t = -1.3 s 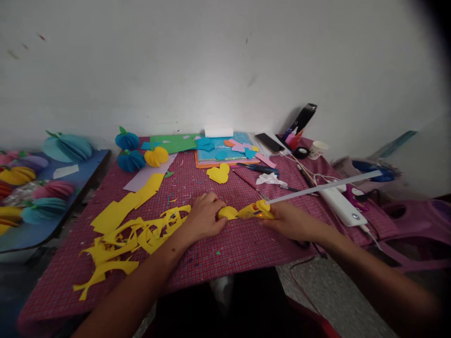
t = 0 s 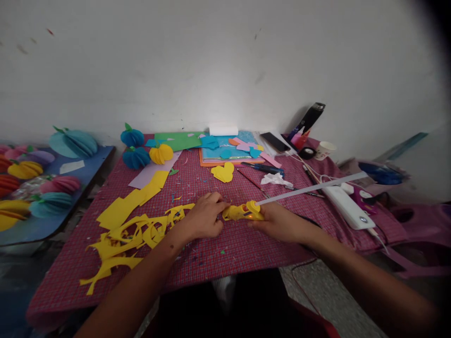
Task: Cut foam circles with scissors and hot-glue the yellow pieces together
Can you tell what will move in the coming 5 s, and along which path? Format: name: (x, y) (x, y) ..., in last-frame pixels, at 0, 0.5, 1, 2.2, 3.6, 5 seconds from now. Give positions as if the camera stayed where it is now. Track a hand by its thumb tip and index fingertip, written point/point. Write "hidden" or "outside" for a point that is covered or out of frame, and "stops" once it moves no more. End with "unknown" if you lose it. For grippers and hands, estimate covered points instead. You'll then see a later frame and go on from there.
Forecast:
yellow hot glue gun: (247, 210) (246, 207) (247, 203) (264, 207) (251, 211) (283, 200)
left hand: (219, 221)/(232, 208) (217, 218)/(226, 211) (215, 218)/(222, 215) (217, 219)/(226, 214) (217, 219)/(225, 215) (214, 208)/(221, 210)
right hand: (251, 224)/(246, 223) (249, 220)/(240, 216) (249, 216)/(240, 211) (266, 220)/(260, 218) (255, 225)/(250, 224) (276, 214)/(273, 216)

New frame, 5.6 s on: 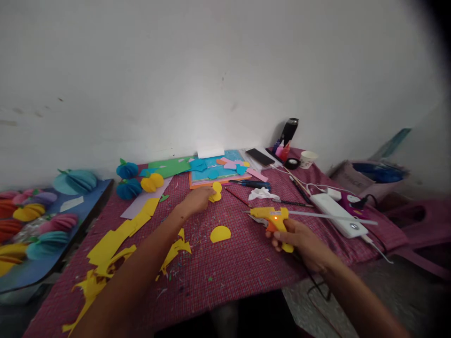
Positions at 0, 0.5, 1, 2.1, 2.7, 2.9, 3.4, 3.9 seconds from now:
yellow hot glue gun: (271, 217) (285, 214) (306, 198) hidden (279, 216) stops
yellow foam half-circle: hidden hidden hidden (212, 194) (219, 217) (218, 232) stops
left hand: (207, 199)/(216, 196) (210, 196)/(210, 199) (247, 221)/(249, 220) (210, 203)/(213, 199) (212, 218)/(216, 220) (215, 240)/(222, 240) (212, 229)/(214, 236) (211, 232)/(216, 228)
right hand: (272, 235)/(272, 232) (286, 222)/(291, 227) (305, 212)/(303, 207) unknown

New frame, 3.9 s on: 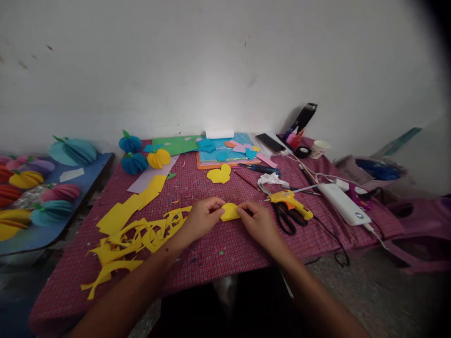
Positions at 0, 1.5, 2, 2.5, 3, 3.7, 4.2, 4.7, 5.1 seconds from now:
left hand: (223, 210)/(227, 207) (224, 213)/(228, 212) (225, 213)/(226, 212) (225, 223)/(228, 212) (226, 220)/(229, 215) (227, 221)/(230, 217) (219, 216)/(230, 215) (219, 216)/(229, 216) (221, 217)/(228, 220)
right hand: (239, 209)/(236, 212) (239, 209)/(238, 214) (238, 209)/(237, 213) (245, 217)/(239, 213) (243, 218)/(237, 216) (238, 216)/(239, 219) stops

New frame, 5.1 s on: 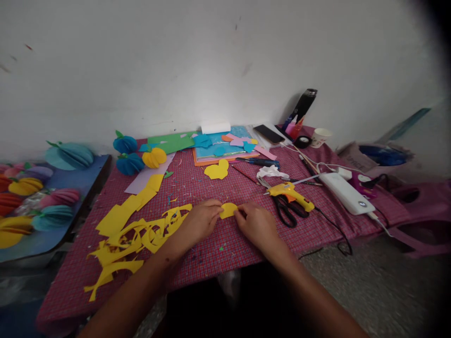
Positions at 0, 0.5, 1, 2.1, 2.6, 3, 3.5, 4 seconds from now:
right hand: (238, 210)/(239, 213) (237, 213)/(238, 216) (238, 212)/(238, 215) (238, 213)/(232, 209) (238, 212)/(232, 209) (237, 212)/(230, 201) (238, 212)/(230, 207) (239, 212)/(231, 207)

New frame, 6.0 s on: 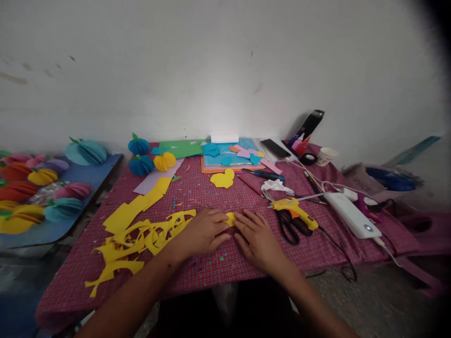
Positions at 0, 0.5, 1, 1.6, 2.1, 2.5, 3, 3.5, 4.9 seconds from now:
yellow hot glue gun: (292, 208) (292, 208) (292, 208) (292, 208) (292, 208) (292, 208) (288, 206) hidden (243, 219)
yellow foam half-circle: hidden hidden hidden (223, 179) (222, 178) (221, 178) (202, 189) (204, 195) (188, 205)
left hand: (229, 235)/(231, 233) (225, 230)/(226, 229) (225, 230)/(223, 231) (219, 185)/(220, 186) (220, 185)/(219, 188) (218, 181)/(217, 184) (197, 191)/(200, 190) (198, 198)/(199, 200) (210, 222)/(222, 220)
right hand: (239, 235)/(231, 222) (239, 237)/(232, 224) (239, 239)/(230, 227) (237, 242)/(231, 228) (238, 238)/(231, 227) (241, 238)/(234, 228) (298, 215)/(295, 212) unknown

